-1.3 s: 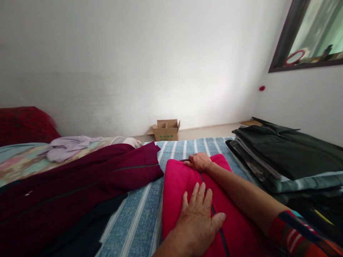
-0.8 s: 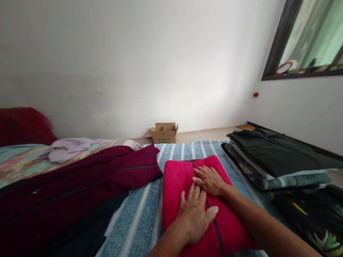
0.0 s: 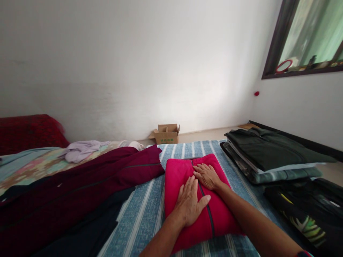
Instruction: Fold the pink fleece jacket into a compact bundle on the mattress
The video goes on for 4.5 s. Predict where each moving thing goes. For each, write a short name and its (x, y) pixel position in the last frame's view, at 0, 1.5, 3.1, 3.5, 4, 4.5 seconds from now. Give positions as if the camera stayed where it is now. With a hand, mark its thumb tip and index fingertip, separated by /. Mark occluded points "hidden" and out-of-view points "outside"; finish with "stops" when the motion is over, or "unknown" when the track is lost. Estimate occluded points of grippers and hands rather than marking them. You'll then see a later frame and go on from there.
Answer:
pink fleece jacket: (203, 196) (203, 194) (205, 255) outside outside outside
left hand: (209, 196)/(196, 179) (196, 181)/(196, 183) (144, 224)/(161, 229) (151, 240)/(160, 227) (150, 236)/(160, 237) (144, 246)/(145, 234)
right hand: (194, 173)/(193, 167) (200, 219)/(189, 205) (244, 239)/(237, 239) outside (257, 238)/(253, 220) (170, 211)/(155, 217)

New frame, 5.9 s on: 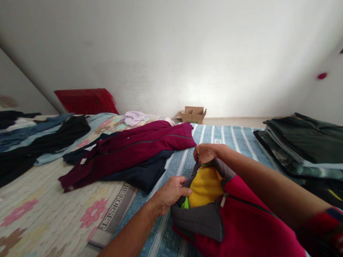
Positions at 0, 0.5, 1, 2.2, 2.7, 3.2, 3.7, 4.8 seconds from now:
pink fleece jacket: (233, 218) (233, 215) (233, 215) (230, 211) (228, 208) (230, 205) (229, 205) (223, 208)
left hand: (194, 194)/(193, 189) (197, 193)/(194, 191) (202, 178)/(199, 184) (201, 174)/(197, 180) (197, 173)/(196, 171) (209, 171)/(209, 169) (203, 160)/(202, 164) (206, 162)/(203, 156)
right hand: (204, 162)/(197, 164) (202, 170)/(198, 163) (203, 168)/(197, 161) (207, 164)/(213, 160) (209, 164)/(209, 161) (206, 166)/(203, 162) (204, 177)/(204, 166) (220, 185)/(228, 180)

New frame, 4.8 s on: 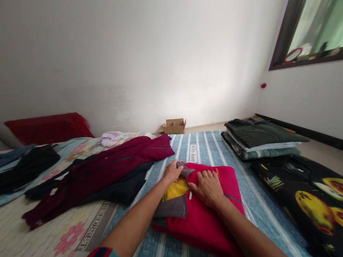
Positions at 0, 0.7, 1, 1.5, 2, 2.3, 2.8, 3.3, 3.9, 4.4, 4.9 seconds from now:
pink fleece jacket: (199, 203) (198, 201) (200, 202) (197, 198) (197, 197) (201, 199) (204, 202) (208, 204) (210, 206) (210, 204) (198, 217)
left hand: (181, 167)/(179, 163) (196, 173)/(193, 168) (197, 176)/(193, 169) (196, 174)/(193, 167) (196, 174)/(193, 167) (197, 175)/(194, 168) (188, 175)/(185, 167) (152, 230)/(151, 225) (169, 226)/(173, 228) (175, 216)/(173, 212) (162, 187)/(161, 187)
right hand: (189, 182)/(198, 178) (196, 184)/(207, 171) (202, 185)/(211, 173) (202, 184)/(211, 172) (202, 183)/(211, 173) (203, 183)/(211, 175) (205, 185)/(213, 179) (212, 170)/(219, 167) (214, 171)/(222, 175) (217, 171)/(221, 175) (223, 196)/(228, 207)

